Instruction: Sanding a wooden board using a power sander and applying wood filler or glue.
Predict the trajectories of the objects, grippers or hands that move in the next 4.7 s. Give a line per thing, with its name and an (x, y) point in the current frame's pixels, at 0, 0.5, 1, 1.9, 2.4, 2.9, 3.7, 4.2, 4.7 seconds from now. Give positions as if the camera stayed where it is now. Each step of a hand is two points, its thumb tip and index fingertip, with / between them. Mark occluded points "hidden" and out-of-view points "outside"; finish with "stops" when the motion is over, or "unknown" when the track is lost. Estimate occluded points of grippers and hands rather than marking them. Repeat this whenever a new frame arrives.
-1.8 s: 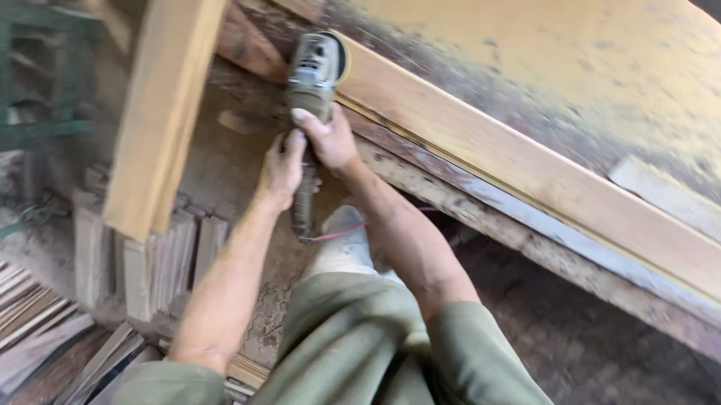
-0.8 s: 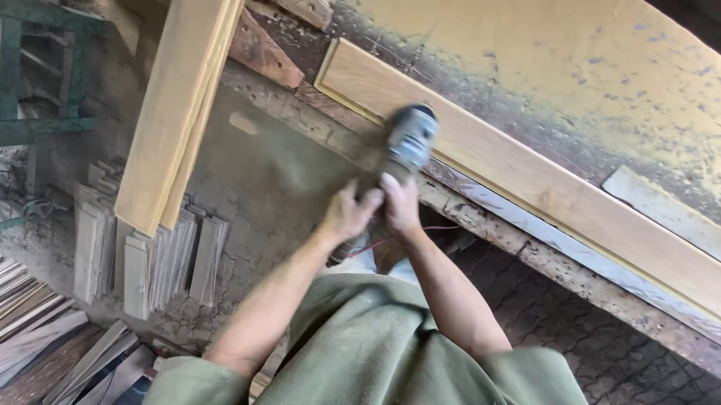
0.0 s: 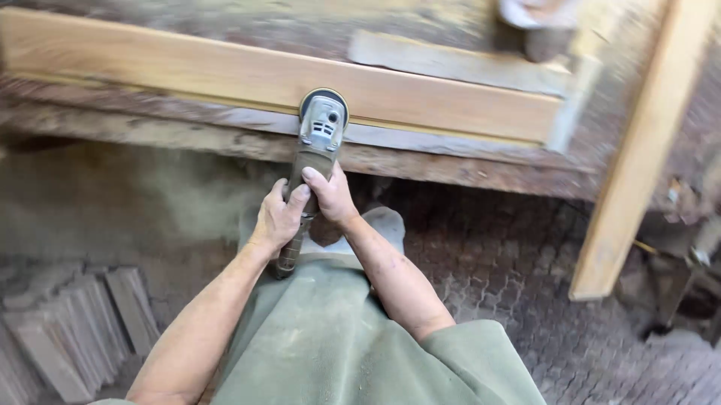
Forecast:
handheld power sander: (313, 163) (511, 180) (108, 194) (536, 279) (635, 178) (636, 143) (606, 161) (591, 170) (591, 170)
long wooden board: (282, 81) (282, 81) (282, 81) (282, 81) (304, 81) (325, 212) outside outside hidden
left hand: (313, 187)/(294, 183) (508, 204)/(478, 189) (152, 206)/(152, 203) (431, 238)/(438, 216) (383, 90)/(353, 61) (339, 206)/(302, 201) outside outside unknown
right hand: (303, 171)/(309, 160) (521, 183)/(497, 164) (127, 193)/(147, 183) (498, 281)/(511, 262) (601, 184)/(640, 184) (496, 198)/(490, 195) (212, 167)/(227, 151) (350, 201)/(351, 201) (359, 247)/(354, 245)

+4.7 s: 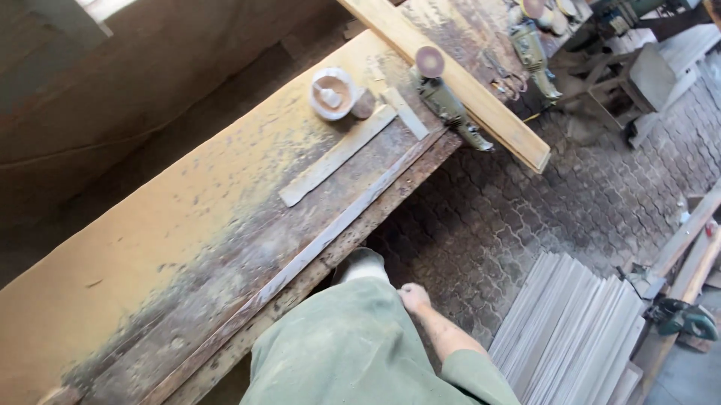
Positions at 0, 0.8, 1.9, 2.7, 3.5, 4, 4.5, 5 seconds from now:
long wooden board: (451, 74) (426, 74) (271, 208) (233, 265) (253, 262) (257, 259) (275, 269) (275, 269)
small white glue bottle: (329, 97) (329, 97) (329, 97) (329, 97) (329, 97) (329, 97) (313, 106) (325, 244)
right hand: (401, 289)/(399, 292) (492, 147)/(508, 103) unknown

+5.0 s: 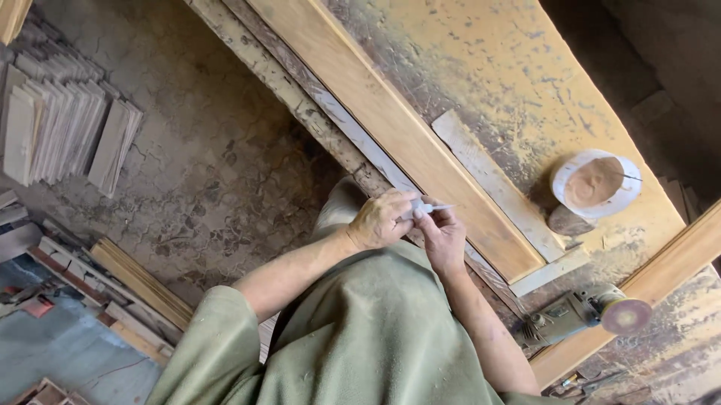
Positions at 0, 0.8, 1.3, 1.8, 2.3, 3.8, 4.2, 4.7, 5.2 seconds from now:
small white glue bottle: (419, 208) (318, 92) (317, 92) (319, 95) (312, 92) (289, 102) (328, 108) (350, 134) (286, 0)
worn round sanding disc: (570, 222) (570, 222) (570, 222) (570, 222) (570, 222) (570, 222) (570, 222) (573, 211) (451, 178)
left hand: (417, 218)/(411, 212) (336, 106)/(328, 114) (335, 106)/(325, 113) (336, 105)/(331, 115) (329, 100)/(325, 114) (308, 123)/(300, 103) (330, 127)/(324, 112) (352, 150)/(354, 135) (303, 24)/(297, 26)
right hand: (417, 210)/(424, 197) (431, 193)/(437, 203) (428, 184)/(433, 195) (425, 180)/(432, 190) (429, 182)/(435, 193) (509, 160)/(505, 165) (413, 134)/(422, 120) (589, 191)/(616, 200) (447, 170)/(461, 154)

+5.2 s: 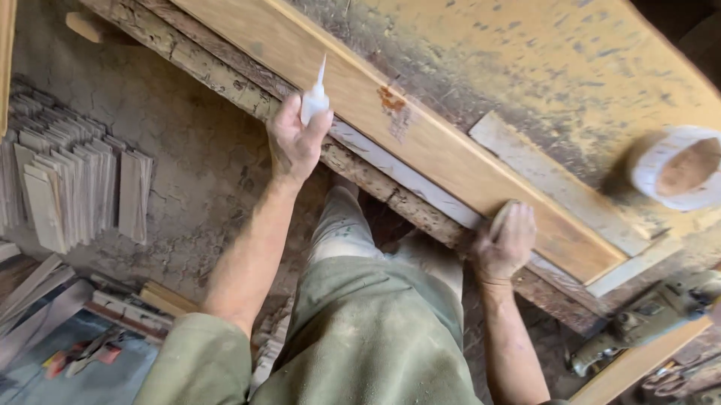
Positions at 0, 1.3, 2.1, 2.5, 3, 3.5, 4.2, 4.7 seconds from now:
small white glue bottle: (314, 105) (299, 31) (283, 32) (274, 33) (278, 28) (368, 139) (384, 137) (395, 146)
worn round sanding disc: (499, 219) (412, 148) (387, 102) (408, 108) (388, 156) (462, 178) (484, 178) (486, 176)
left hand: (328, 112)/(322, 113) (308, 52)/(285, 5) (296, 55)/(260, 9) (289, 55)/(249, 8) (295, 54)/(254, 11) (375, 145)/(363, 149) (394, 139)/(385, 147) (402, 147)/(394, 158)
right hand: (496, 216)/(510, 199) (404, 144)/(400, 120) (384, 108)/(384, 81) (404, 106)/(397, 100) (374, 144)/(384, 137) (445, 173)/(458, 162) (468, 171)/(490, 170) (469, 169)/(491, 168)

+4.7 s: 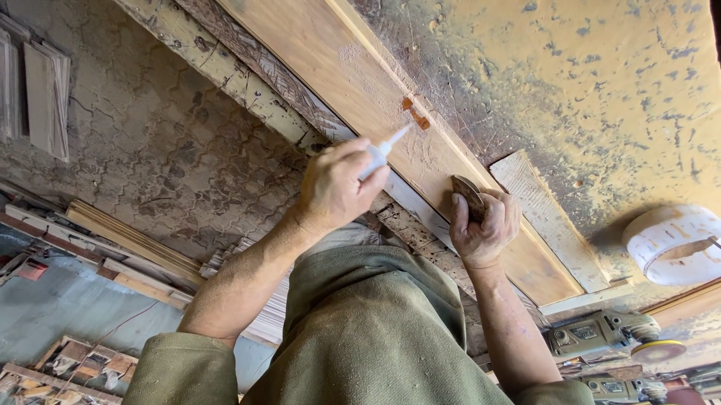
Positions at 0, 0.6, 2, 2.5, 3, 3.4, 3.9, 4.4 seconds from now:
small white glue bottle: (373, 159) (349, 147) (352, 85) (372, 97) (385, 110) (386, 102) outside outside
worn round sanding disc: (469, 197) (485, 190) (462, 182) (462, 181) (462, 178) (468, 177) (423, 131) (397, 116)
left hand: (381, 162)/(370, 173) (360, 147)/(348, 154) (361, 87)/(345, 97) (372, 107)/(358, 107) (384, 119)/(369, 126) (385, 106)/(368, 113) outside outside
right hand: (454, 193)/(477, 195) (473, 186)/(511, 167) (466, 176)/(469, 171) (466, 170)/(470, 170) (465, 169)/(472, 167) (463, 169)/(476, 165) (423, 128)/(424, 122) (396, 105)/(396, 102)

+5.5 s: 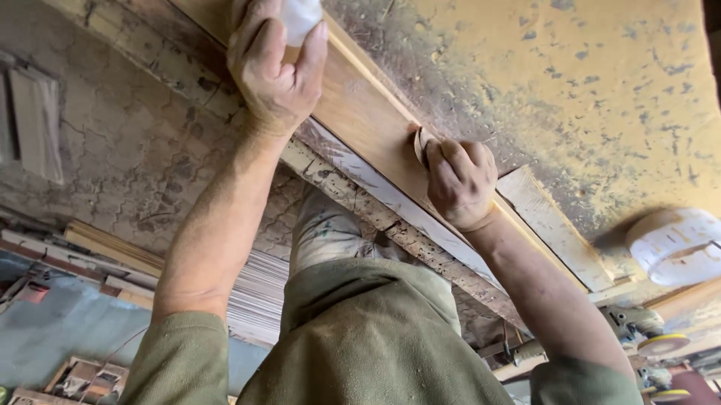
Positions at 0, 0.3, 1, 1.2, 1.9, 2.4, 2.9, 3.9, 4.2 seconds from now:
small white glue bottle: (299, 17) (296, 12) (315, 22) (305, 19) (314, 19) (385, 131) (398, 135) (408, 141) (387, 130)
worn round sanding disc: (422, 146) (426, 151) (433, 106) (453, 145) (446, 130) (473, 216) (473, 210) stops
left hand: (322, 18)/(302, 13) (323, 20)/(305, 16) (340, 18)/outside (331, 19)/(311, 2) (333, 22)/(320, 9) (383, 140)/(373, 143) (398, 145)/(390, 144) (408, 148)/(394, 153) (390, 138)/(375, 144)
right hand: (425, 141)/(423, 138) (430, 152)/(429, 145) (432, 112)/(438, 123) (445, 145)/(453, 147) (437, 129)/(453, 140) (461, 221)/(476, 218) (464, 213)/(481, 217) (461, 212)/(478, 213) (459, 210)/(477, 212)

